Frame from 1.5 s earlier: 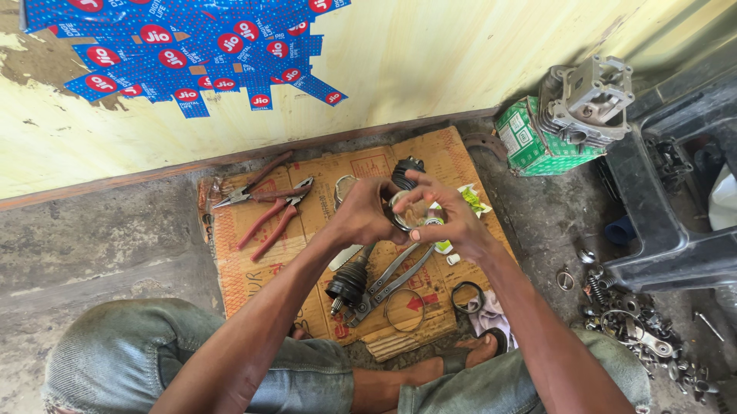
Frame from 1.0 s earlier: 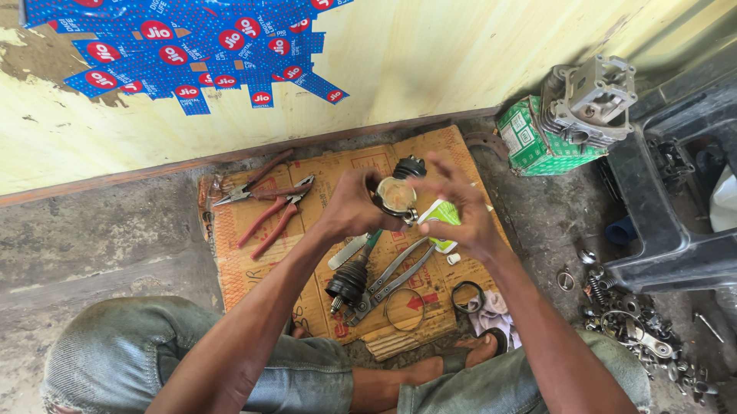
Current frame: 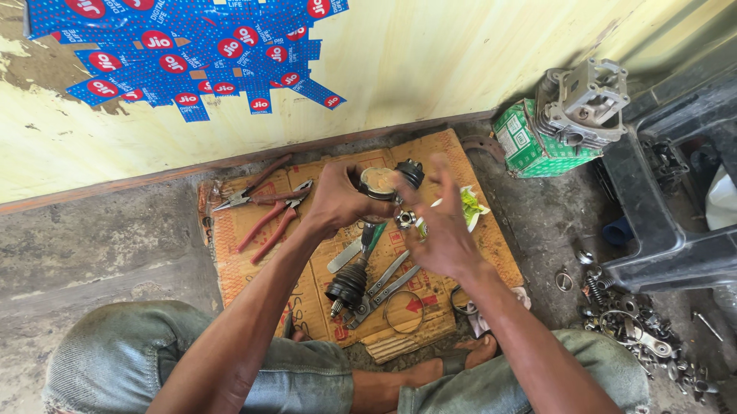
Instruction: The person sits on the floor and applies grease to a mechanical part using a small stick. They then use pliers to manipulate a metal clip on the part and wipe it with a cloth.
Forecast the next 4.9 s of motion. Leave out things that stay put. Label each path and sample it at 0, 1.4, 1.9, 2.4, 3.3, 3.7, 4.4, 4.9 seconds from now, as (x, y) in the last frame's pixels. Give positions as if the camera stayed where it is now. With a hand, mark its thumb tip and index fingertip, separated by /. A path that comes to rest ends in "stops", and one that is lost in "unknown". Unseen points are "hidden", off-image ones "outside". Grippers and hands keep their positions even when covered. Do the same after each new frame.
steel CV joint housing with splined stub: (377, 184) (343, 237) (331, 240) (293, 268) stops
lilac cloth rag: (486, 315) (486, 315) (486, 315) (486, 315) (498, 252) (403, 243) (415, 255) (400, 191)
green and white grease pouch: (470, 208) (458, 225) (457, 223) (474, 217) stops
left hand: (392, 210)/(380, 194) (327, 243)/(317, 222) (322, 253)/(303, 234) (339, 236)/(321, 216) (394, 218)/(379, 207) (410, 219)/(397, 198) (399, 252)/(410, 247) (363, 153)/(410, 165)
right hand: (415, 232)/(393, 179) (457, 224)/(449, 196) (459, 220)/(458, 191) (495, 280)/(503, 260) (516, 222)/(517, 184) (401, 206)/(429, 171) (442, 191)/(456, 137) (412, 224)/(382, 176)

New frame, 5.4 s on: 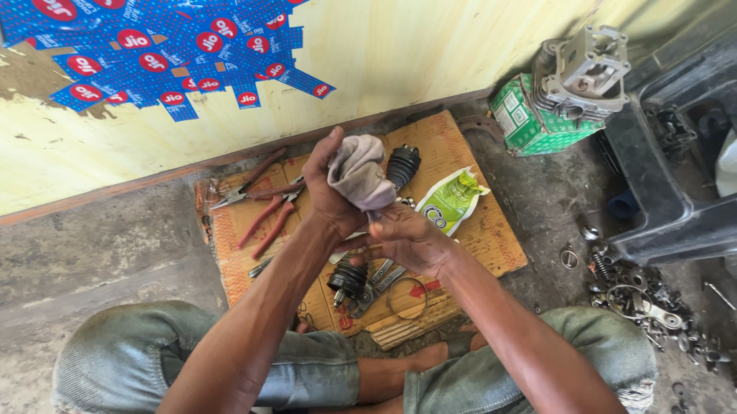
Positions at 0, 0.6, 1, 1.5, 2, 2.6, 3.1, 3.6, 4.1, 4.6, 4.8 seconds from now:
lilac cloth rag: (360, 173) (421, 201) (549, 222) (564, 251) stops
green and white grease pouch: (451, 201) (451, 201) (451, 201) (458, 194) (509, 168) (544, 174) stops
green axle shaft with black rubber boots: (374, 230) (374, 230) (374, 230) (374, 230) (379, 218) (380, 218) (393, 212) (410, 195) (421, 195) (437, 197) (441, 193)
small steel tripod bearing: (407, 204) (407, 204) (407, 204) (407, 204) (407, 204) (407, 204) (407, 204) (422, 228) (476, 197) (514, 90) (498, 100)
left hand: (334, 130)/(364, 150) (392, 146)/(439, 181) (382, 203)/(385, 193) (384, 222)/(381, 205) (374, 228)/(387, 220) (367, 248)/(358, 239) (403, 219)/(399, 217) (402, 183)/(416, 179) (443, 181)/(434, 158) (464, 197)/(468, 138) (469, 193)/(473, 124)
right hand: (379, 226)/(349, 201) (423, 171)/(418, 177) (540, 199)/(556, 197) (466, 189)/(487, 179) (532, 177)/(544, 151) (444, 245)/(443, 209) (410, 226)/(410, 192) (420, 247)/(418, 227) (468, 205)/(467, 193) (520, 102)/(511, 67) (491, 125)/(481, 83)

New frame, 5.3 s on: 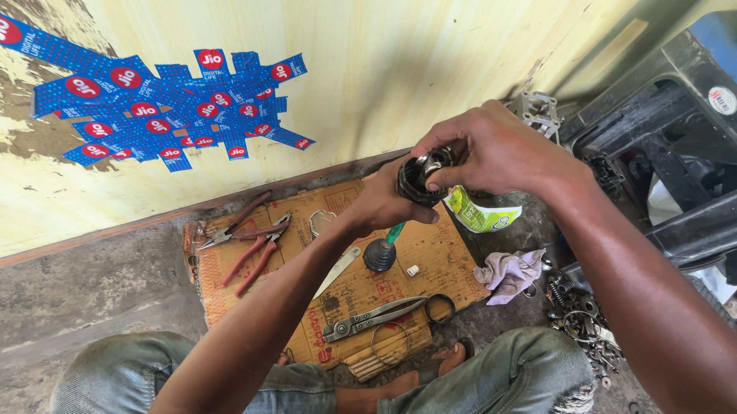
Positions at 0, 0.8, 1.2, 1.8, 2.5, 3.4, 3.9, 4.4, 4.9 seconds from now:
small steel tripod bearing: (431, 168) (420, 170) (416, 163) (438, 167) hidden hidden hidden (415, 162) (417, 160)
red-handled combination pliers: (261, 248) (261, 248) (261, 248) (261, 248) (261, 248) (268, 233) (295, 154) (403, 105) (428, 82)
left hand: (433, 220)/(437, 176) (417, 221)/(425, 184) (414, 217)/(425, 176) (427, 223)/(439, 183) (409, 229)/(399, 164) (265, 244)/(259, 218) (310, 138)/(298, 148) (398, 129)/(379, 118) (433, 188)/(413, 133)
right hand: (433, 186)/(419, 158) (422, 195)/(412, 166) (405, 90)/(403, 25) (389, 54)/(386, 4) (368, 108)/(366, 86) (354, 122)/(364, 121) (352, 125)/(375, 136) (395, 99)/(406, 120) (417, 83)/(406, 87)

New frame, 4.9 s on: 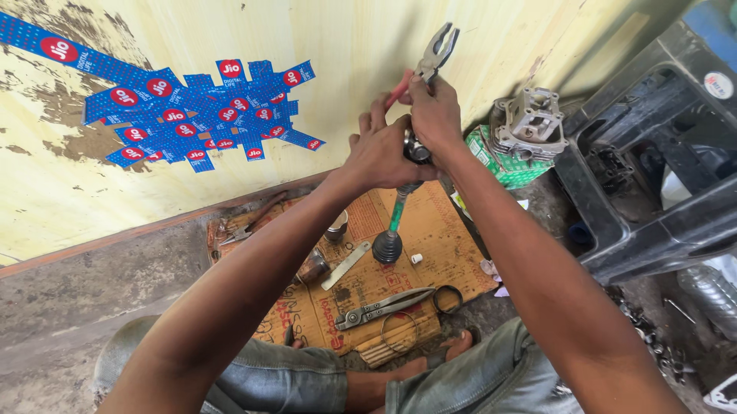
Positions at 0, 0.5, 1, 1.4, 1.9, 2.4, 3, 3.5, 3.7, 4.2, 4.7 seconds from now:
small steel tripod bearing: (417, 149) (404, 150) (422, 149) (423, 151) (421, 152) (417, 152) (419, 152) (433, 162) (426, 160) (424, 159) (417, 150)
red-handled combination pliers: (423, 75) (498, 118) (501, 69) (462, 137) (498, 100) (464, 131) (478, 118) (454, 142) (493, 78) (458, 146) (471, 109)
left hand: (433, 177)/(414, 126) (423, 180)/(413, 148) (435, 187)/(427, 159) (436, 188)/(431, 160) (433, 190)/(430, 160) (434, 190)/(430, 163) (432, 193)/(435, 161) (440, 204)/(449, 171) (433, 202)/(449, 168) (430, 197)/(440, 170) (427, 192)/(429, 166)
right hand: (417, 78)/(407, 83) (511, 83)/(505, 95) (470, 139)/(472, 95) (483, 167)/(471, 129) (499, 151)/(489, 107) (510, 169)/(481, 144) (512, 154)/(474, 122) (504, 166)/(474, 142) (521, 139)/(495, 114) (509, 170)/(490, 140) (523, 159)/(492, 117)

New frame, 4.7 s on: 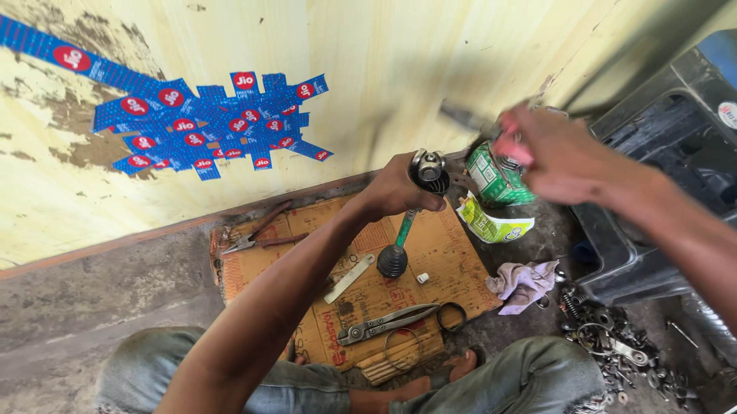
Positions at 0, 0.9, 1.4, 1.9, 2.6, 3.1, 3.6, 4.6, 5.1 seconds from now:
small steel tripod bearing: (430, 166) (441, 170) (447, 177) (438, 170) (444, 173) (445, 176) (438, 174) (446, 174) (454, 172)
red-handled combination pliers: (495, 136) (500, 152) (507, 121) (502, 148) (523, 143) (531, 111) (531, 123) (521, 133) (495, 170)
left hand: (439, 208)/(441, 182) (446, 212)/(452, 182) (449, 217)/(455, 185) (445, 212)/(446, 178) (446, 215)/(448, 181) (446, 218)/(453, 179) (442, 215)/(442, 185) (442, 214)/(448, 182) (446, 213)/(452, 179)
right hand: (538, 179)/(507, 135) (516, 173)/(496, 155) (514, 152)/(500, 130) (515, 160)/(502, 153) (533, 172)/(530, 151) (535, 157)/(525, 138) (536, 170)/(525, 147) (528, 164)/(512, 132) (516, 201)/(496, 166)

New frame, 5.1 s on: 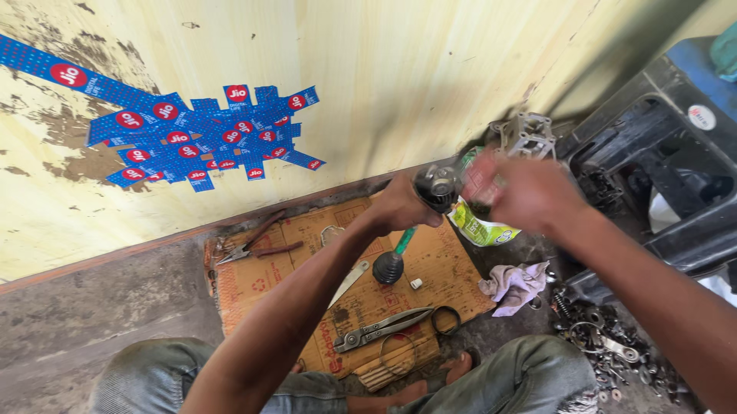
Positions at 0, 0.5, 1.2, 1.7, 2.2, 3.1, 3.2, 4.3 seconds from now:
green axle shaft with black rubber boots: (407, 237) (400, 238) (400, 237) (400, 237) (390, 245) (357, 270) (354, 263) (333, 262)
small steel tripod bearing: (441, 182) (430, 184) (425, 182) (422, 182) (403, 185) (380, 198) (360, 193) (329, 206)
red-handled combination pliers: (478, 178) (478, 162) (488, 147) (465, 189) (445, 237) (451, 273) stops
left hand: (435, 221)/(440, 188) (428, 224)/(436, 196) (424, 223)/(427, 195) (425, 221)/(425, 192) (409, 231)/(411, 217) (378, 254)/(372, 250) (368, 246)/(364, 241) (349, 256)/(348, 225)
right hand: (501, 208)/(481, 175) (495, 178)/(481, 169) (507, 176)/(499, 162) (468, 198)/(464, 189) (448, 264)/(449, 245) (398, 274)/(400, 264) (381, 267)/(378, 257) (372, 267)/(374, 257)

